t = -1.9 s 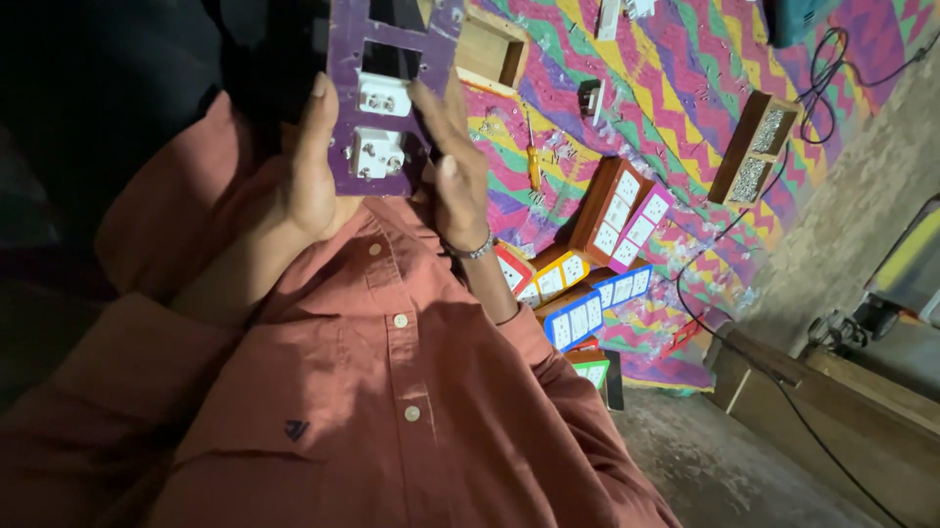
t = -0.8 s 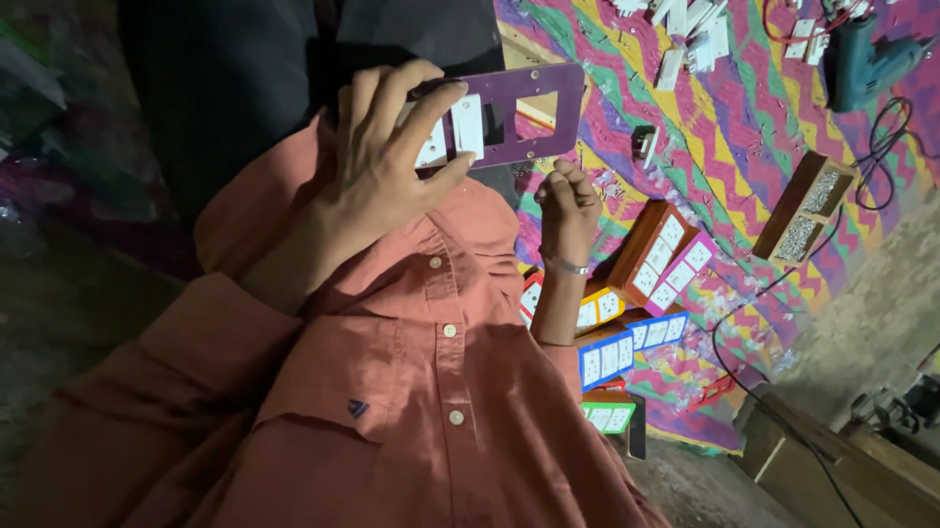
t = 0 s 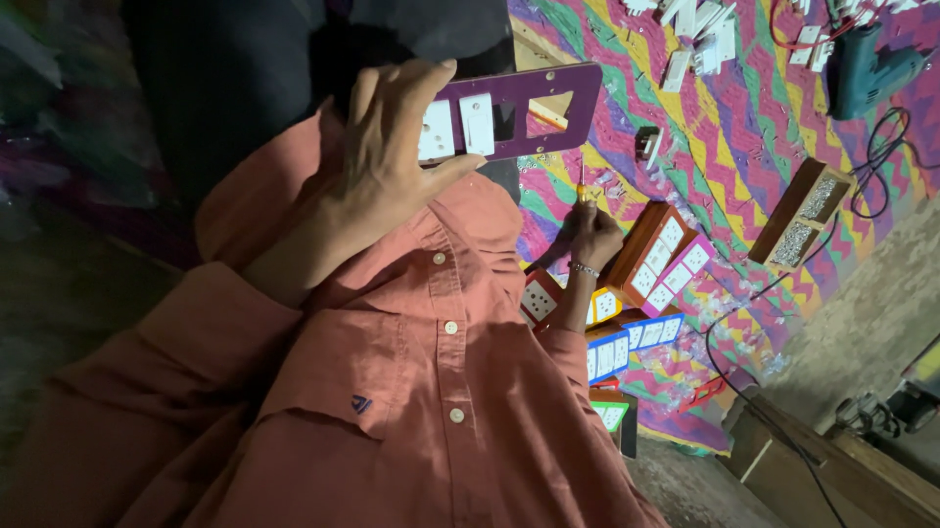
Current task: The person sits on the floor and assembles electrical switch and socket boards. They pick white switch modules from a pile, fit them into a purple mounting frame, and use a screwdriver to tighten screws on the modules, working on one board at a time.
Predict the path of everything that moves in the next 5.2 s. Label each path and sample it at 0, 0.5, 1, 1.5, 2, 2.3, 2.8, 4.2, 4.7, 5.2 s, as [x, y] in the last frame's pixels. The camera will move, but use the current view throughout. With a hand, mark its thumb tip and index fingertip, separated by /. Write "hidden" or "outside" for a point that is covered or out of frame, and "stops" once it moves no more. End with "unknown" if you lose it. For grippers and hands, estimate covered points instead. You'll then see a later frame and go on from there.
purple switch plate with white modules: [488, 120] [487, 120] [496, 111] [497, 108] [497, 103] [496, 108] [496, 111] [427, 118] [389, 69] outside
left hand: [471, 161]/[446, 73] [438, 111]/[425, 61] [441, 89]/[420, 46] [437, 87]/[419, 53] [431, 85]/[416, 63] [431, 85]/[416, 70] [435, 87]/[418, 75] [364, 104]/[353, 96] [353, 60]/[346, 44] outside
right hand: [592, 197]/[595, 199] [601, 208]/[596, 202] [603, 205]/[597, 203] [604, 203]/[598, 204] [605, 201]/[598, 203] [604, 201]/[598, 204] [604, 202]/[598, 202] [588, 198]/[584, 206] [576, 189]/[567, 193] [575, 185]/[565, 187]

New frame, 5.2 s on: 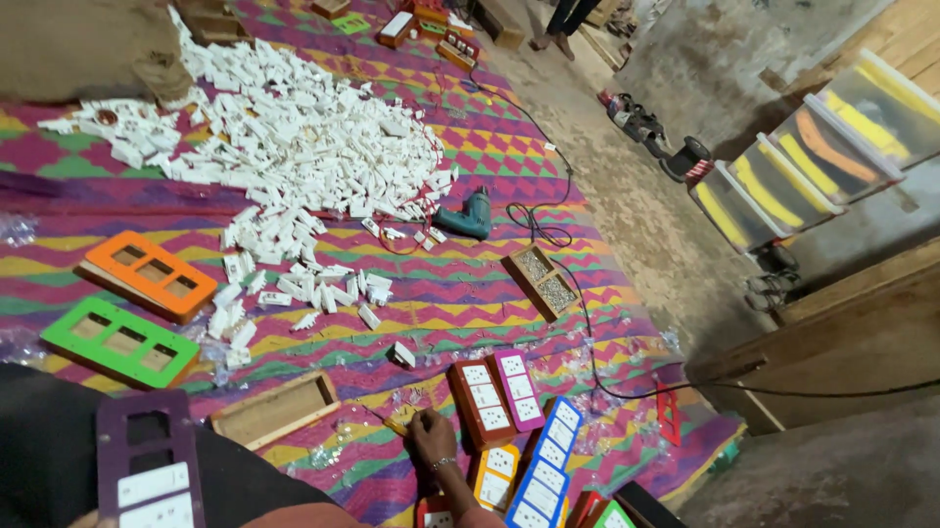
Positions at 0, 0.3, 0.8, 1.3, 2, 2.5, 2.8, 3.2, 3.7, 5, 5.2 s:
purple switch plate with white modules: [150, 469] [135, 310] [229, 140] [206, 122] [263, 95] [290, 120] [288, 109] [287, 104] [326, 94] [441, 1] outside
left hand: [124, 499]/[108, 481] [123, 357]/[77, 325] [220, 177]/[194, 140] [201, 155]/[180, 144] [237, 128]/[226, 113] [273, 118]/[257, 112] [264, 98]/[241, 75] [261, 94]/[244, 68] [299, 69]/[279, 46] [406, 8]/outside [424, 5]/outside

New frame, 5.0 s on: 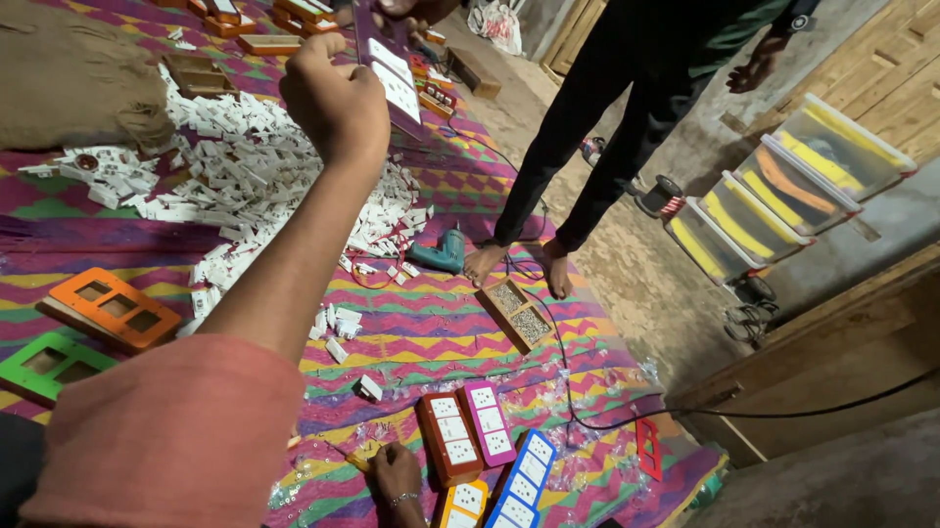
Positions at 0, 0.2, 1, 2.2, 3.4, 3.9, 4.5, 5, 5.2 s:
purple switch plate with white modules: [386, 62] [411, 59] [295, 170] [287, 489] [293, 506] outside outside outside outside
left hand: [354, 68]/[344, 44] [371, 65]/[360, 38] [215, 192]/[231, 181] [231, 513]/[234, 501] outside outside outside outside outside
right hand: [379, 450]/[379, 455] [380, 448]/[379, 454] [378, 447]/[380, 453] [334, 434]/[297, 459] [361, 450]/[334, 471] [379, 488]/[373, 479] outside outside outside

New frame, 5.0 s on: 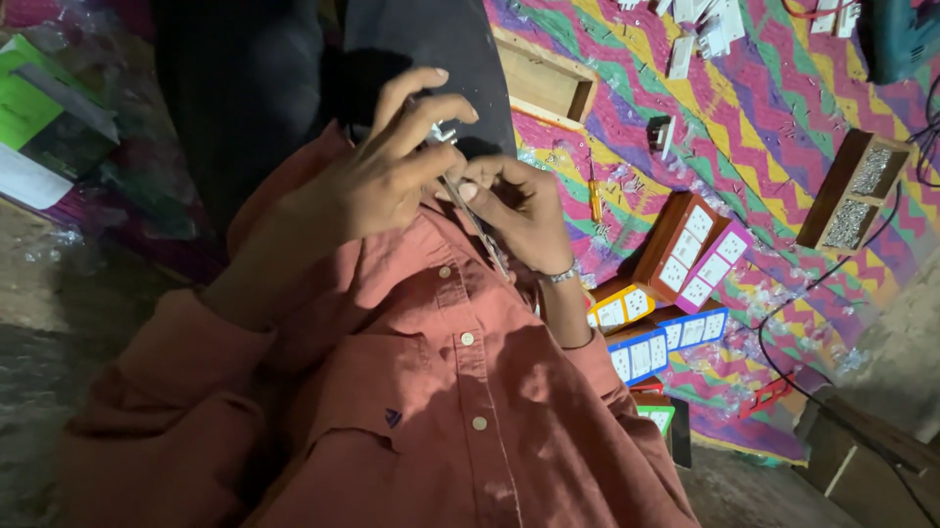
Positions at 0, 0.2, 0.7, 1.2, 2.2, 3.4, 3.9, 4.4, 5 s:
purple switch plate with white modules: [467, 213] [471, 208] [472, 211] [471, 215] [458, 199] [480, 194] [472, 184] [483, 187] [486, 186]
left hand: [427, 158]/[446, 167] [436, 164]/[455, 168] [437, 168]/[453, 169] [440, 172]/[451, 170] [421, 153]/[442, 150] [453, 165]/[462, 156] [454, 160]/[463, 152] [464, 166]/[479, 149] [465, 163]/[476, 150]
right hand: [467, 189]/[465, 179] [475, 181]/[472, 178] [473, 184]/[466, 182] [468, 186]/[469, 185] [456, 173]/[457, 167] [504, 158]/[495, 162] [472, 203]/[474, 172] [491, 201]/[491, 191] [489, 203]/[483, 181]

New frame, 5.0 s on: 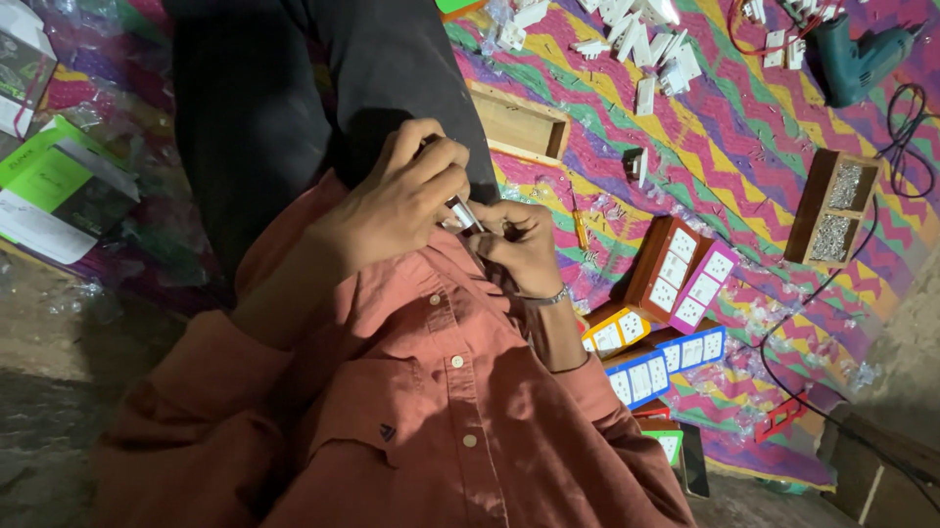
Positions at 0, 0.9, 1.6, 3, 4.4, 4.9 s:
purple switch plate with white modules: [472, 223] [471, 228] [451, 221] [443, 129] [474, 150] [478, 147]
yellow-handled screwdriver: [579, 224] [579, 224] hidden [599, 220] [488, 214] [500, 218]
left hand: [450, 203]/[458, 191] [457, 207]/[462, 195] [432, 221]/[410, 206] [415, 144]/[409, 120] [451, 169]/[450, 145] [452, 169]/[452, 147]
right hand: [476, 239]/[469, 218] [482, 241]/[476, 225] [562, 199]/[549, 204] [592, 217]/[595, 212] [507, 218]/[480, 222] [499, 225]/[502, 202]

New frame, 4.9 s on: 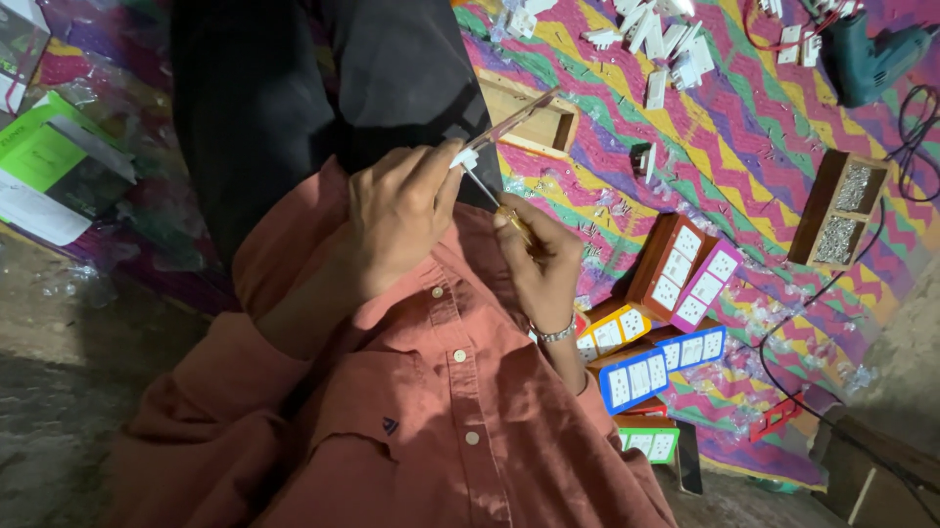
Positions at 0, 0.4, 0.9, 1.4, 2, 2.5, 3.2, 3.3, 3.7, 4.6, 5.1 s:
purple switch plate with white modules: [485, 141] [486, 140] [491, 152] [481, 149] [450, 124] [455, 127] [465, 120] [461, 124] [472, 131] [477, 133] [469, 127]
yellow-handled screwdriver: [505, 213] [496, 213] [506, 218] [495, 192] [454, 153] [456, 140] [452, 157] [459, 140] [477, 140] [484, 137] [474, 142]
left hand: [458, 162]/[459, 140] [462, 164]/[459, 142] [467, 172]/[468, 154] [449, 169]/[450, 146] [423, 146]/[419, 131] [428, 160]/[433, 128] [443, 146]/[441, 123] [443, 145]/[442, 126] [450, 151]/[453, 135] [456, 150]/[454, 144] [451, 150]/[447, 138]
right hand: [503, 220]/[507, 196] [496, 219]/[498, 200] [493, 220]/[507, 198] [480, 190]/[491, 188] [439, 160]/[453, 148] [444, 152]/[454, 146] [457, 157]/[469, 150] [462, 151]/[475, 142] [461, 147]/[470, 166] [470, 152]/[485, 157] [463, 157]/[476, 156]

